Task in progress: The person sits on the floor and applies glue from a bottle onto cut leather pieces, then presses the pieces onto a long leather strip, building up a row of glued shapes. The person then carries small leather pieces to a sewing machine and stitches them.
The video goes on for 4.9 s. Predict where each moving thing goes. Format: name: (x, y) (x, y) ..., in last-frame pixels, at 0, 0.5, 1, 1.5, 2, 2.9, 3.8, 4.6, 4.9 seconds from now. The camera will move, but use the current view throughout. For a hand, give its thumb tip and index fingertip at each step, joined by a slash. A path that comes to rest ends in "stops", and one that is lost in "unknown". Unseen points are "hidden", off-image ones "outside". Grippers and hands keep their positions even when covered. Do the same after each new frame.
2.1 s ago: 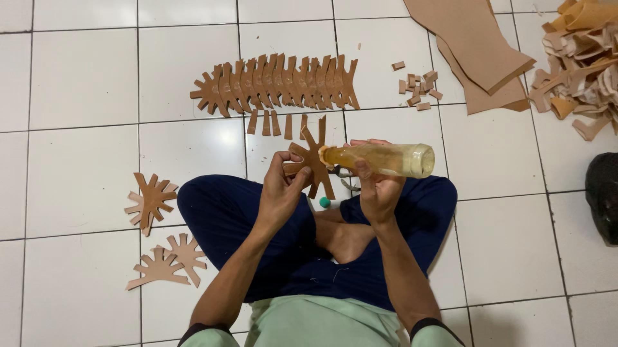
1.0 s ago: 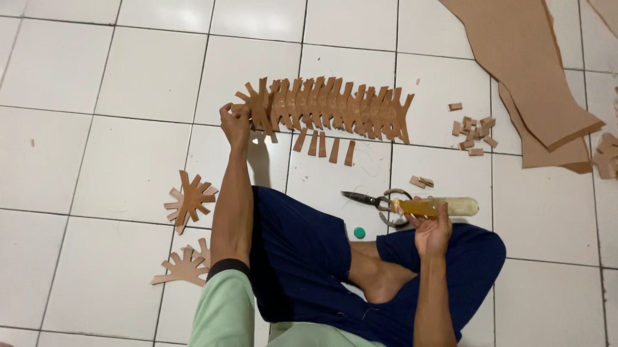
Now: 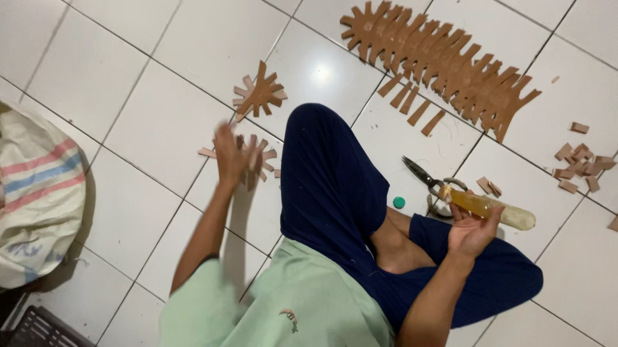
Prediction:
glue bottle: (488, 208) (497, 202) (491, 198) (490, 196) (491, 197) (488, 200) (532, 221) (516, 214) (544, 216)
fan-shaped leather piece: hidden hidden hidden hidden (276, 77) (410, 99) (433, 143) (434, 150) (431, 152)
fan-shaped leather piece: (220, 151) (251, 120) (230, 130) stops
left hand: (259, 141)/(238, 121) (305, 117)/(294, 91) (313, 107)/(308, 87) (308, 93)/(298, 102) (282, 93)/(264, 85) (399, 94)/(397, 75) (434, 154)/(448, 119) (437, 167)/(451, 131) (432, 163)/(446, 128)
right hand: (506, 207)/(489, 191) (517, 201)/(500, 185) (510, 195)/(489, 182) (507, 193)/(488, 181) (508, 195)/(489, 181) (509, 197)/(488, 184) (516, 206)/(541, 200) (498, 197)/(521, 193) (525, 197)/(549, 199)

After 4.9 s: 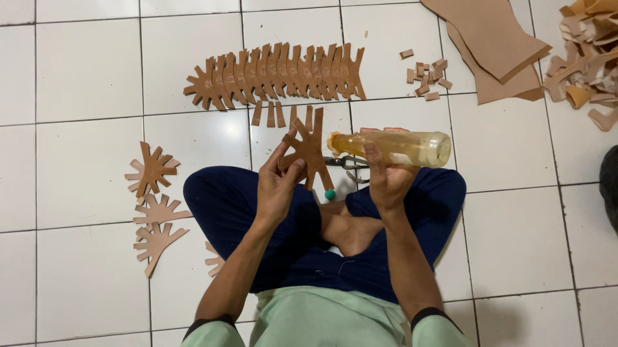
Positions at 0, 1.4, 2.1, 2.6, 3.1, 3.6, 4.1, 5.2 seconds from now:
glue bottle: (390, 147) (396, 151) (390, 148) (394, 146) (390, 151) (389, 155) (426, 156) (383, 165)
fan-shaped leather piece: (309, 149) (192, 88) stops
fan-shaped leather piece: (213, 259) hidden (210, 264) (196, 200) (217, 192) (318, 191) (334, 174) (321, 155)
left hand: (302, 162)/(293, 130) (175, 76)/(152, 83) (230, 265)/(199, 260) (211, 217)/(209, 204) (210, 194)/(204, 198) (299, 175)/(303, 173) (306, 166)/(313, 167) (315, 166)/(310, 162)
right hand: (367, 144)/(386, 133) (400, 141)/(388, 142) (398, 140)/(386, 136) (403, 138)/(391, 134) (405, 143)/(386, 140) (413, 149)/(388, 146) (450, 157)/(424, 143) (360, 162)/(380, 148)

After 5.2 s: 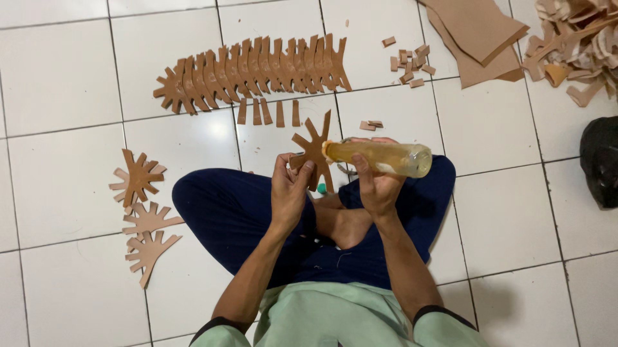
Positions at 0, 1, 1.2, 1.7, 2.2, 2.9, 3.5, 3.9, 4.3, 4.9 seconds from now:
glue bottle: (379, 156) (355, 126) (364, 124) (374, 132) (362, 132) (311, 160) (311, 184) (385, 138) (382, 145) (367, 143)
fan-shaped leather piece: (315, 150) (282, 128) (185, 87) (151, 77) (160, 88) stops
fan-shaped leather piece: (138, 177) (138, 177) (138, 177) (138, 177) (130, 164) (264, 168) (269, 155) (278, 153) (304, 150) (298, 158)
left hand: (309, 162)/(304, 159) (275, 141)/(268, 140) (183, 96)/(175, 95) (135, 67)/(118, 69) (138, 147)/(94, 150) (251, 173)/(254, 161) (269, 169)/(270, 167) (277, 165)/(271, 156) (306, 165)/(297, 157) (299, 170)/(290, 166)
right hand: (355, 155)/(373, 140) (339, 131)/(346, 119) (356, 121)/(354, 118) (380, 122)/(367, 119) (371, 122)/(354, 121) (318, 149)/(295, 151) (325, 168)/(292, 163) (378, 146)/(378, 119) (360, 150)/(367, 125) (344, 150)/(354, 127)

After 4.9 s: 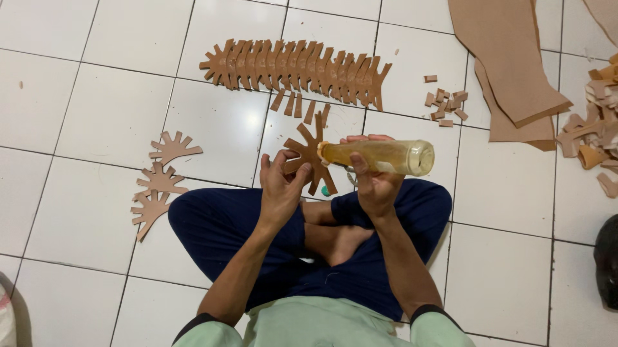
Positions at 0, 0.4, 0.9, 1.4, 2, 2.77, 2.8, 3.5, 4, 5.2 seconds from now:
glue bottle: (377, 156) (372, 147) (393, 161) (393, 157) (388, 154) (359, 170) (355, 171) (317, 210) (360, 165) (341, 174)
fan-shaped leather piece: (312, 154) (300, 144) (197, 56) (202, 59) stops
fan-shaped leather piece: (174, 148) (174, 148) (174, 148) (174, 148) (174, 148) (260, 128) (264, 131) (281, 168) (279, 161) (287, 174)
left hand: (309, 164)/(303, 159) (295, 155)/(291, 149) (189, 59)/(183, 55) (191, 55)/(160, 48) (162, 146)/(130, 135) (241, 149)/(241, 144) (247, 153)/(247, 148) (269, 164)/(285, 154) (275, 172)/(276, 159) (284, 186)/(279, 171)
right hand: (354, 156)/(369, 139) (352, 149)/(364, 135) (407, 151)/(391, 144) (408, 147)/(390, 144) (403, 143)/(384, 139) (376, 161)/(353, 144) (371, 163)/(344, 145) (313, 233)/(303, 192) (348, 167)/(358, 146) (317, 175)/(329, 159)

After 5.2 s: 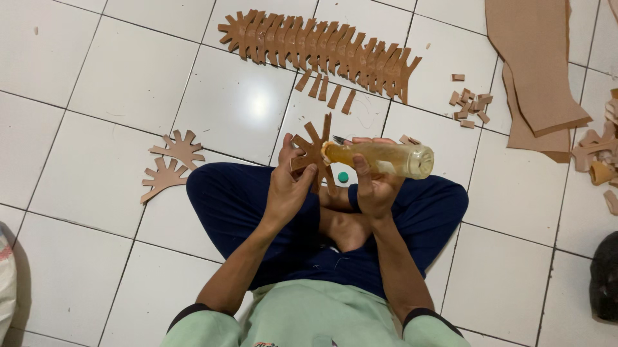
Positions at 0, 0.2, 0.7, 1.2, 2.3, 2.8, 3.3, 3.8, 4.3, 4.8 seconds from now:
glue bottle: (380, 157) (374, 161) (379, 155) (397, 151) (391, 152) (390, 152) (398, 147) (417, 168) (433, 169) (425, 169)
fan-shaped leather piece: (315, 154) (309, 148) (304, 146) (237, 28) (224, 31) stops
fan-shaped leather piece: (181, 149) (181, 149) (181, 149) (181, 149) (181, 149) (186, 146) (276, 122) (393, 116) (407, 112) (402, 118)
left hand: (313, 165)/(309, 150) (311, 161)/(309, 151) (301, 156)/(295, 145) (227, 34)/(214, 22) (157, 137)/(141, 122) (191, 120)/(187, 119) (233, 121)/(251, 107) (329, 164)/(326, 156) (398, 121)/(402, 105) (383, 129)/(386, 126)
right hand: (354, 156)/(367, 141) (352, 157)/(364, 144) (353, 153)/(365, 138) (400, 145)/(391, 142) (402, 144)/(385, 144) (403, 140)/(385, 139) (419, 144)/(399, 134) (441, 169)/(417, 155) (460, 165)/(438, 149) (449, 165)/(424, 150)

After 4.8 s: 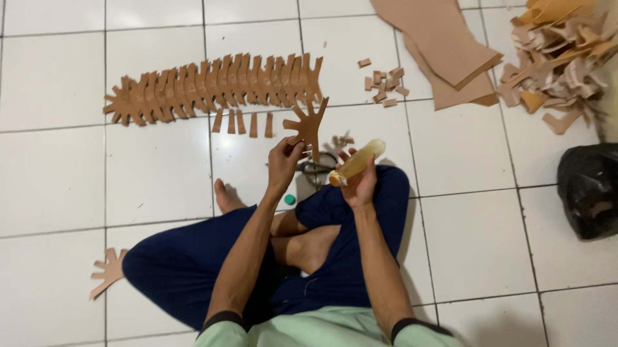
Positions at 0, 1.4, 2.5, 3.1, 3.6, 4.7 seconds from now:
glue bottle: (357, 163) (359, 156) (359, 156) (355, 155) (361, 155) (308, 162)
fan-shaped leather piece: (308, 126) (344, 137) (344, 140) (342, 139) (339, 143) (217, 187)
left hand: (302, 140)/(305, 136) (277, 136)/(280, 133) (284, 137)/(284, 140) (261, 104)/(260, 109) (4, 218)/(2, 224) (229, 197)/(229, 186)
right hand: (376, 151)/(350, 144) (377, 147)/(360, 133) (375, 146)/(360, 132) (370, 145)/(357, 132) (376, 146)/(355, 135) (326, 145)/(299, 152)

